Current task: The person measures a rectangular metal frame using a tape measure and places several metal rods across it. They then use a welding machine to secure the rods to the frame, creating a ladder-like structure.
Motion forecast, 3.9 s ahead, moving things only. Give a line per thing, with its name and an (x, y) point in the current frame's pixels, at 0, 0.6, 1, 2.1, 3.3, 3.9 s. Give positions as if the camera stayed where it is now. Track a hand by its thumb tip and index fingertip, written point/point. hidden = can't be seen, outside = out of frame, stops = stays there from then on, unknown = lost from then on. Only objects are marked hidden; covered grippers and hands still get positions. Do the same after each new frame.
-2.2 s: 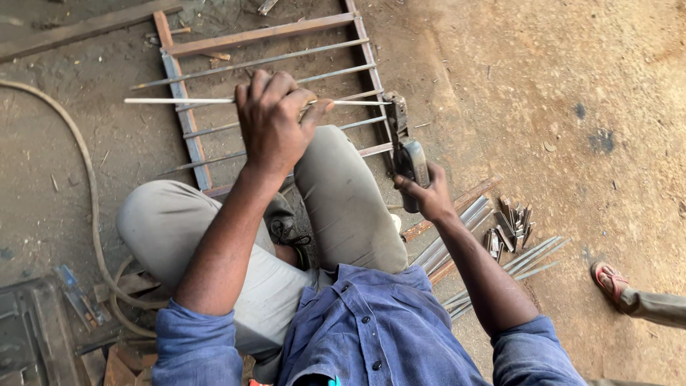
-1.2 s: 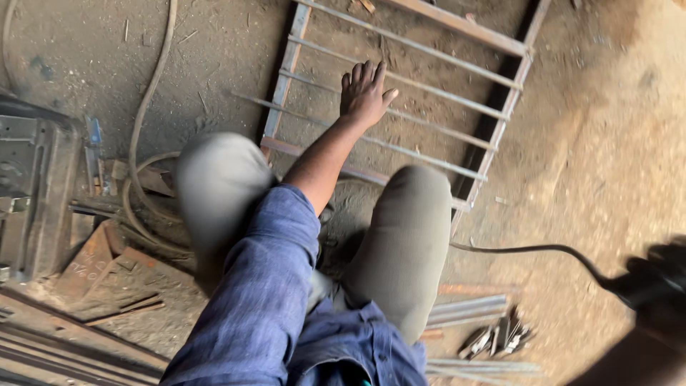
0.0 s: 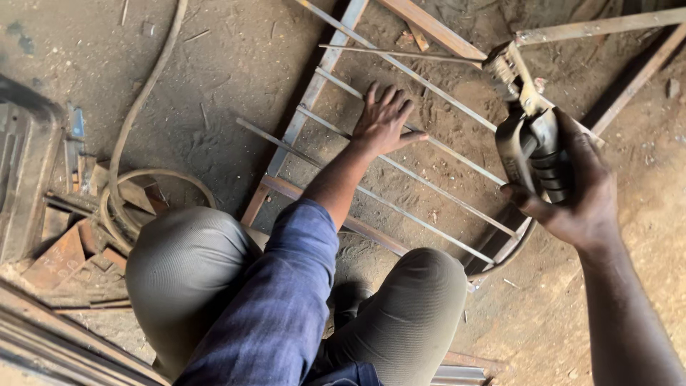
welding electrode holder: (530, 127) (523, 135) (520, 142) (527, 131) (524, 124) (526, 117)
welding electrode stick: (402, 54) (399, 65) (401, 68) (411, 64) (414, 59) (405, 50)
right hand: (517, 185)/(560, 108) (509, 186)/(560, 117) (512, 190)/(558, 123) (524, 174)/(543, 121) (522, 168)/(540, 112) (524, 170)/(542, 108)

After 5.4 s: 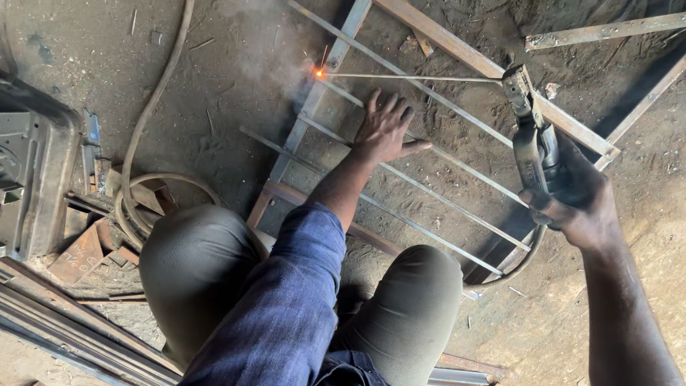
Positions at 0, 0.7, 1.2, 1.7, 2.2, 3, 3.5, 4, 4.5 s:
welding electrode holder: (532, 142) (536, 146) (533, 145) (527, 145) (526, 150) (567, 131) (550, 132) (546, 133) (543, 133)
welding electrode stick: (413, 77) (416, 74) (422, 76) (415, 78) (416, 84) (449, 35) (437, 50) (439, 54) (441, 57)
left hand: (430, 146)/(411, 111) (429, 149)/(410, 110) (429, 152)/(411, 113) (425, 152)/(409, 113) (424, 155)/(408, 115) (416, 133)/(404, 97) (423, 139)/(403, 81) (423, 139)/(405, 83) (421, 141)/(405, 86)
right hand: (530, 192)/(546, 135) (530, 188)/(540, 138) (532, 190)/(544, 141) (526, 188)/(539, 139) (525, 190)/(535, 142) (557, 174)/(565, 126) (543, 167)/(554, 124) (539, 167)/(555, 124) (533, 167)/(558, 121)

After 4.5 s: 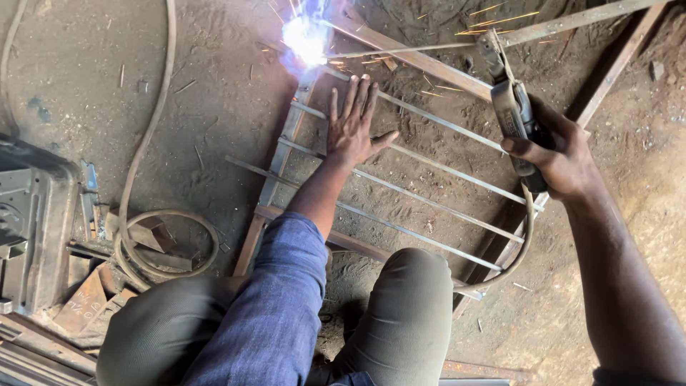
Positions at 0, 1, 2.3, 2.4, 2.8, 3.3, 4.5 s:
welding electrode holder: (511, 109) (595, 189) (543, 318) (545, 318) (547, 318) (557, 329) (529, 299)
welding electrode stick: (401, 50) (535, 104) (582, 249) (585, 246) (588, 247) (594, 245) (589, 275)
left hand: (397, 135)/(372, 83) (394, 129)/(370, 80) (447, 157)/(455, 115) (447, 158)/(455, 116) (449, 158)/(455, 115) (454, 157)/(452, 111) (310, 189)/(298, 188)
right hand: (507, 144)/(524, 96) (538, 239)/(608, 177) (506, 336)/(566, 333) (507, 337)/(565, 333) (510, 338)/(568, 333) (519, 338)/(567, 331) (521, 293)/(553, 298)

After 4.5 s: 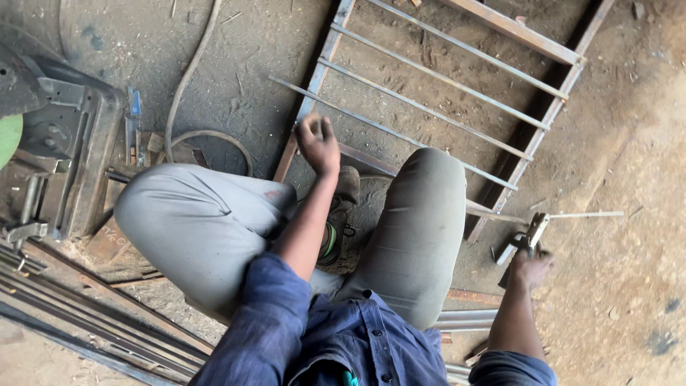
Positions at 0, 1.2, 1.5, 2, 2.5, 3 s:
welding electrode holder: (528, 244) (511, 257) stops
welding electrode stick: (585, 214) (558, 228) stops
metal frame with rods: (431, 94) (405, 111) (407, 111) (402, 112) (409, 118) (412, 115)
rusty square metal tube: (320, 70) (306, 89) (310, 89) (311, 89) (324, 93) (334, 94)
left hand: (328, 115)/(317, 114) (274, 192)/(264, 170) (275, 195)/(267, 173) (277, 200)/(269, 178) (285, 198)/(278, 177) (295, 199)/(288, 177)
right hand: (521, 243)/(552, 248) (371, 128)/(375, 130) (373, 129)/(376, 137) (370, 129)/(375, 136) (378, 130)/(383, 137) (382, 130)/(386, 137)

